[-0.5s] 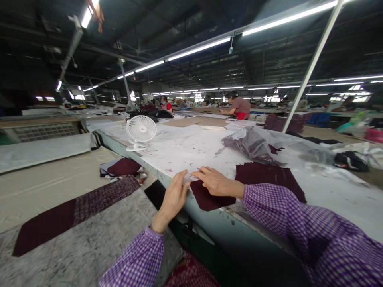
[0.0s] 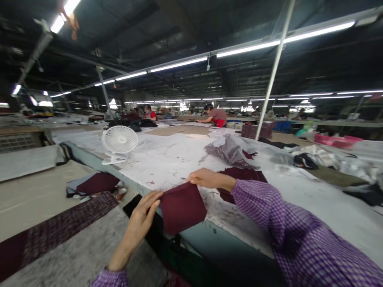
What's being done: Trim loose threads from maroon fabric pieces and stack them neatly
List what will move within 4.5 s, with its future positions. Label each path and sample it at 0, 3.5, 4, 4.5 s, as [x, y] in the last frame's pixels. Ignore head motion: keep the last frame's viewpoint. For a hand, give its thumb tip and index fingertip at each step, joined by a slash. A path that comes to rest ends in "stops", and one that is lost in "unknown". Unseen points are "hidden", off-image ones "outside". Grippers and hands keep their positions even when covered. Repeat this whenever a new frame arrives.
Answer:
small stack of maroon fabric with patterned end: [29, 242] [31, 241] outside [76, 188]
left hand: [160, 200]/[164, 192] outside/[14, 244] outside [65, 191]/[59, 187]
right hand: [196, 181]/[194, 186] [80, 266]/[77, 257] [80, 266]/[72, 249] [92, 178]/[94, 162]

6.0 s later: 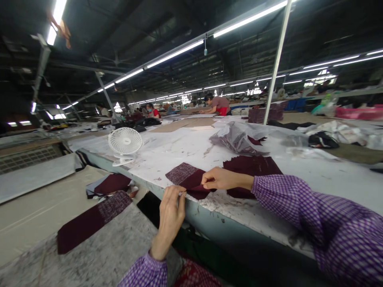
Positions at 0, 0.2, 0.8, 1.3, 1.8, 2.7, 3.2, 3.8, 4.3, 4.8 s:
maroon fabric piece: [197, 187] [199, 184] [200, 178] [215, 150] [190, 190] [204, 199] [208, 200] [208, 199] stops
left hand: [184, 192]/[188, 192] [192, 189]/[195, 191] [192, 190]/[195, 189] [186, 189]/[187, 188] [184, 177]/[189, 178] [199, 176]/[202, 175] [200, 179]/[206, 179] [200, 179]/[205, 182] [190, 183]/[197, 185] [189, 185]/[195, 188]
right hand: [206, 187]/[207, 190] [206, 183]/[208, 186] [204, 169]/[209, 172] [225, 137]/[226, 139] [195, 195]/[195, 199] [209, 180]/[200, 170] [213, 179]/[209, 181] [209, 175]/[205, 178] [212, 178]/[205, 181] [213, 179]/[200, 183]

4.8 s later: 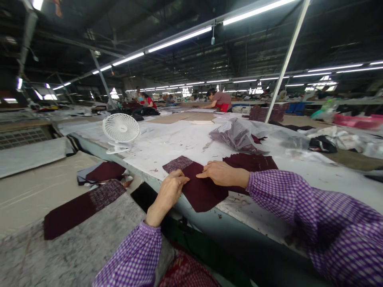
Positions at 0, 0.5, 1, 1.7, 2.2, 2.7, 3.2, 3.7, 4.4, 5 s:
maroon fabric piece: [204, 191] [204, 193] [204, 193] [203, 188] [202, 190] [223, 157] [246, 176] [248, 176] [248, 176] hidden
left hand: [186, 178]/[192, 182] [178, 182]/[181, 180] [175, 183]/[179, 187] [184, 190]/[186, 182] [183, 189]/[180, 171] [184, 183]/[186, 182] [185, 180]/[186, 180] [202, 183]/[199, 182] [197, 183]/[197, 180] [196, 174]/[191, 179]
right hand: [211, 175]/[198, 177] [207, 176]/[187, 180] [204, 175]/[182, 182] [205, 173]/[208, 174] [202, 176]/[200, 176] [231, 145]/[227, 143] [246, 175]/[236, 156] [247, 172]/[236, 162] [233, 165]/[227, 161] [199, 179]/[195, 177]

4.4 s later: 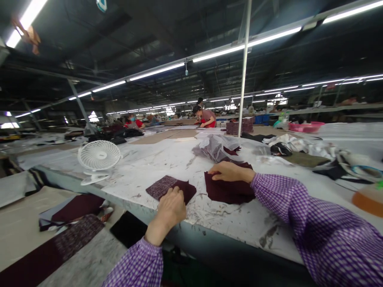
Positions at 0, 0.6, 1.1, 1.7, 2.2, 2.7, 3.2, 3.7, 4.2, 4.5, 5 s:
maroon fabric piece: [184, 191] [179, 195] [166, 188] [162, 192] [195, 206] [191, 214] stops
left hand: [182, 202]/[182, 199] [180, 192]/[176, 198] [162, 184]/[163, 185] [163, 191]/[164, 192] [188, 204]/[187, 206] [185, 191]/[188, 189] [186, 191]/[190, 194] [186, 192]/[190, 194] [180, 195]/[186, 196] [173, 199]/[178, 201] [171, 202]/[176, 202]
right hand: [214, 177]/[209, 175] [184, 197]/[181, 196] [178, 195]/[175, 190] [180, 190]/[178, 189] [194, 198]/[184, 187] [196, 192]/[191, 185] [198, 192]/[194, 192] [198, 189]/[191, 191] [197, 191]/[189, 192] [198, 191]/[189, 194] [192, 196]/[178, 198]

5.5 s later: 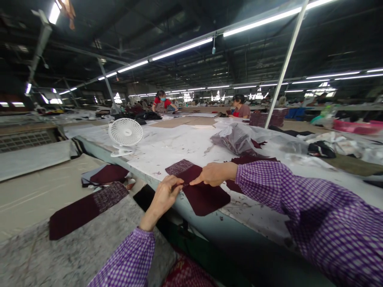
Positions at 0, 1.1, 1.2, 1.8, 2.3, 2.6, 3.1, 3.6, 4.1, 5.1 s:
maroon fabric piece: [206, 198] [207, 194] [206, 194] [249, 173] hidden hidden hidden hidden hidden hidden
maroon fabric piece: hidden hidden hidden [200, 176] [185, 175] [127, 168] [205, 190] [208, 199] [211, 198] [212, 198]
left hand: [181, 184]/[185, 184] [187, 192]/[189, 184] [187, 192]/[188, 185] [203, 189]/[202, 189] [181, 173]/[179, 174] [117, 173]/[110, 173] [208, 205]/[211, 207] [202, 177]/[203, 174] [204, 175]/[203, 173] [205, 178]/[205, 182]
right hand: [208, 180]/[191, 184] [212, 176]/[212, 174] [207, 180]/[204, 174] [251, 156]/[245, 152] [200, 182]/[194, 181] [198, 184]/[193, 182] [204, 173]/[198, 171] [211, 187]/[200, 168] [211, 183]/[200, 169] [214, 177]/[207, 176]

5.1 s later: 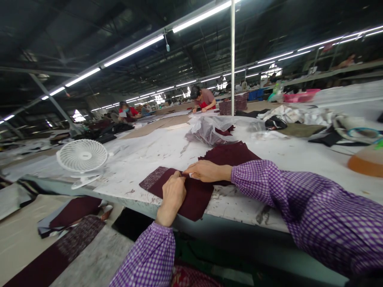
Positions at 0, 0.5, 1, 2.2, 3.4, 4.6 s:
maroon fabric piece: [195, 198] [194, 198] [194, 199] [195, 199] [193, 182] [224, 162]
left hand: [183, 180]/[186, 183] [175, 189]/[181, 188] [171, 196]/[177, 197] [165, 205]/[169, 206] [168, 198]/[166, 191] [156, 190]/[162, 191]

